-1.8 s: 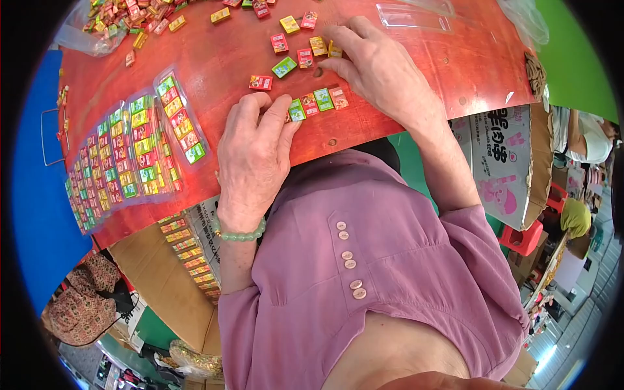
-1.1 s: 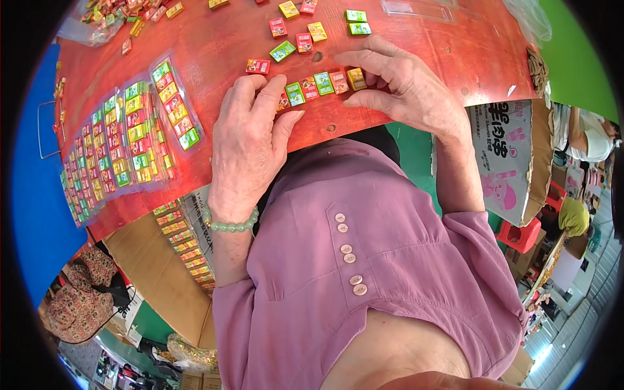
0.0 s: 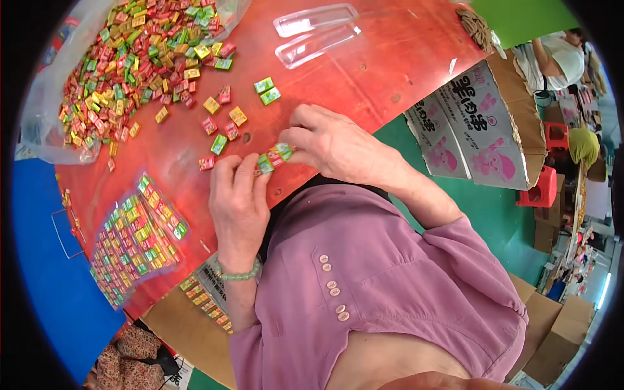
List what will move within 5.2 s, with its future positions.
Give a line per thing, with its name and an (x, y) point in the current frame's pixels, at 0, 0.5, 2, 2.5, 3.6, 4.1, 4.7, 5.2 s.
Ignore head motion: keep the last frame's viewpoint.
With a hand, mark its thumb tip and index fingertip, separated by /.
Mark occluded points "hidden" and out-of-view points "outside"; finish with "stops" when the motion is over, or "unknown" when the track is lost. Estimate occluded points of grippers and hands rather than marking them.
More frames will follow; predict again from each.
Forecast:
row of colorful candy boxes: (274, 158) (318, 44) (324, 52) (334, 100) (333, 107) (333, 109) (320, 123) (271, 161)
clear plastic tray: (318, 46) (318, 46) (324, 53) (334, 101) (332, 108) (333, 109) (323, 123) (275, 159)
left hand: (263, 175)/(254, 157) (306, 59)/(296, 50) (321, 97)/(294, 58) (312, 131)/(284, 83) (316, 139)/(303, 100) (315, 139)/(301, 97) (311, 156)/(294, 117) (277, 194)/(247, 166)
right hand: (293, 160)/(287, 140) (334, 45)/(326, 26) (350, 72)/(352, 44) (368, 111)/(368, 86) (340, 161)/(336, 113) unknown

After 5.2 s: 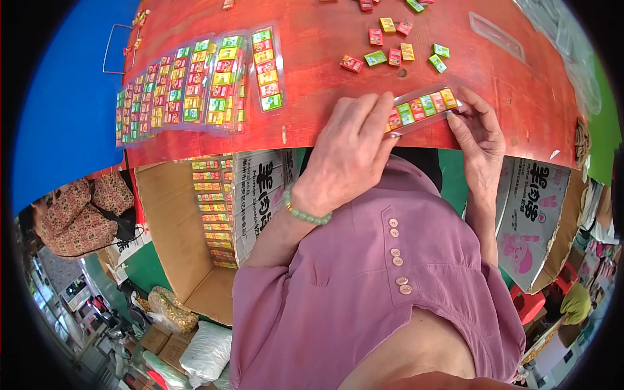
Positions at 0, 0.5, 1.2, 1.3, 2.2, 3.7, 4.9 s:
row of colorful candy boxes: (417, 109) (283, 73) (261, 68) (262, 67) (259, 71) stops
clear plastic tray: (417, 110) (286, 74) (263, 69) (265, 69) (256, 73) stops
row of green, yellow and red candy boxes: hidden hidden hidden hidden hidden (435, 69) (421, 59)
left hand: (388, 140)/(393, 96) (297, 117)/(267, 91) (307, 109)/(294, 87) (305, 107)/(297, 86) (310, 107)/(314, 85) (375, 74)/(370, 50) (384, 83)/(383, 67)
right hand: (452, 118)/(461, 91) (310, 28)/(309, 25) (260, 32)/(257, 24) (257, 32)/(258, 24) (312, 33)/(313, 20) (438, 78)/(431, 56) (422, 66)/(414, 44)

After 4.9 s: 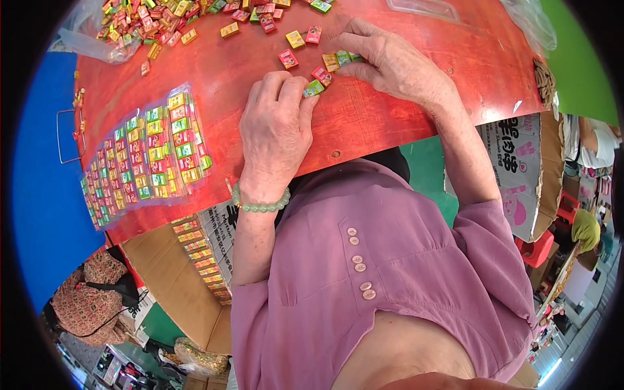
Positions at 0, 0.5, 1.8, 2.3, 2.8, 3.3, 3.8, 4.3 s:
row of green, yellow and red candy boxes: (342, 59) (350, 67) (334, 72) (340, 79) (331, 94) (338, 77) (333, 70) (332, 70)
left hand: (310, 100)/(303, 85) (305, 102)/(293, 95) (324, 109)/(306, 99) (302, 113)/(298, 92) (310, 112)/(306, 94) (302, 103)/(297, 89) (289, 91)/(286, 68) (293, 92)/(284, 74)
right hand: (345, 68)/(331, 47) (350, 78)/(340, 55) (333, 83)/(320, 63) (344, 89)/(330, 67) (333, 108)/(326, 78) (340, 89)/(341, 65) (333, 79)/(335, 55) (334, 78)/(325, 54)

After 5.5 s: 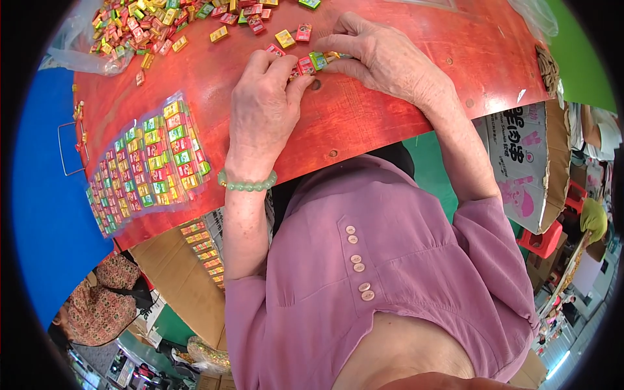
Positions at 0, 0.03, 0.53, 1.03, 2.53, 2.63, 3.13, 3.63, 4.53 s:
row of green, yellow and red candy boxes: (318, 61) (317, 61) (320, 60) (321, 63) outside outside outside outside outside
left hand: (308, 80)/(295, 63) (307, 80)/(294, 63) (309, 82)/(303, 56) (309, 79)/(304, 60) outside outside (405, 2)/outside (402, 2)/outside (397, 2)/outside
right hand: (331, 65)/(320, 44) (330, 67)/(319, 45) (337, 71)/(326, 44) (337, 69)/(328, 47) outside outside (422, 3)/outside (421, 6)/outside (431, 14)/(425, 2)

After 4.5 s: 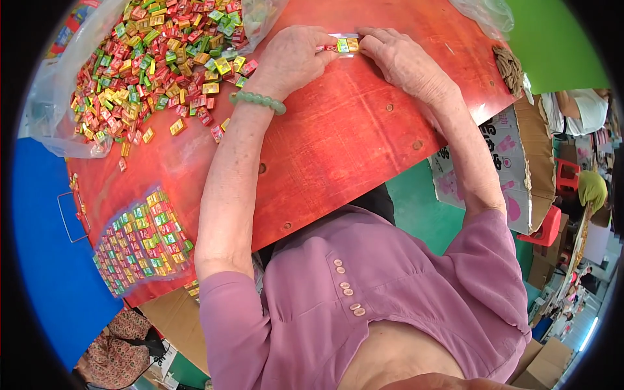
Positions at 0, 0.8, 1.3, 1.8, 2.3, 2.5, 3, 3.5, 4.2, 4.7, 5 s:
row of green, yellow and red candy boxes: (343, 45) (343, 41) (348, 46) (351, 61) (333, 92) (331, 106) (247, 205) (184, 243) (169, 233) (166, 233) (163, 234)
clear plastic tray: (343, 47) (343, 43) (348, 48) (353, 64) (335, 95) (334, 109) (248, 206) (184, 243) (168, 232) (166, 234) (163, 234)
left hand: (334, 53)/(335, 42) (328, 48)/(334, 32) (328, 50)/(339, 30) (329, 67)/(336, 41) (311, 98)/(315, 67) (308, 113)/(307, 82) (260, 213)/(232, 186) (202, 242)/(170, 234) (200, 243)/(156, 240) (188, 245)/(159, 236) (197, 245)/(162, 235)
right hand: (372, 54)/(365, 43) (373, 54)/(363, 41) (368, 60)/(369, 45) (379, 77)/(369, 52) (371, 104)/(361, 78) (377, 104)/(354, 79) (301, 162)/(264, 157) (210, 199)/(178, 191) (157, 193)/(155, 180) (163, 196)/(154, 186) (313, 59)/(304, 40)

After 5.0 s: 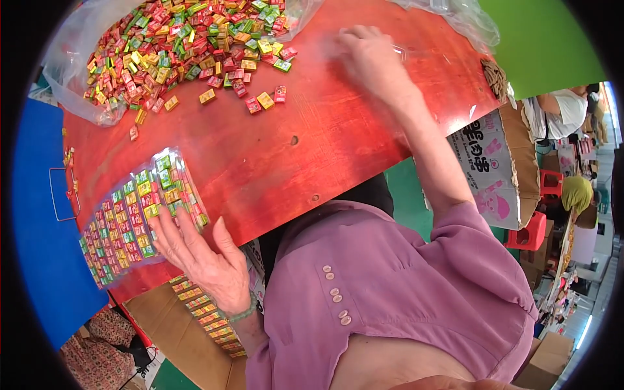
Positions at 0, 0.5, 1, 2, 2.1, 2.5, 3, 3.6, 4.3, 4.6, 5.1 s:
clear plastic tray: (375, 45) (377, 49) (354, 110) (359, 133) (359, 132) (356, 131) (342, 107) (375, 66) (381, 69) stops
small bunch of red and yellow candy boxes: (265, 100) (265, 100) (265, 100) (265, 100) (265, 100) (265, 100) (265, 100) (265, 100) (283, 98) (290, 122) (281, 148)
green candy box: (282, 65) (282, 65) (282, 65) (282, 65) (282, 65) (282, 65) (282, 65) (282, 65) (280, 69) (287, 97) (288, 103)
green candy box: hidden hidden hidden hidden hidden hidden hidden hidden hidden (304, 97) (312, 122)
left hand: (215, 217)/(177, 202) (269, 174)/(246, 148) (341, 98)/(316, 68) (341, 108)/(335, 80) (337, 105)/(335, 80) (348, 111)/(333, 80) (337, 99)/(316, 79) (263, 117)/(245, 95) (286, 106)/(283, 87) (293, 124)/(289, 112) (284, 154)/(280, 134)
right hand: (340, 57)/(334, 40) (374, 49)/(380, 49) (359, 111)/(363, 112) (358, 140)/(348, 130) (357, 138)/(348, 128) (358, 129)/(348, 125) (363, 119)/(362, 117) (396, 81)/(394, 72) (291, 72)/(281, 62) (309, 97)/(297, 84) (338, 128)/(333, 120)

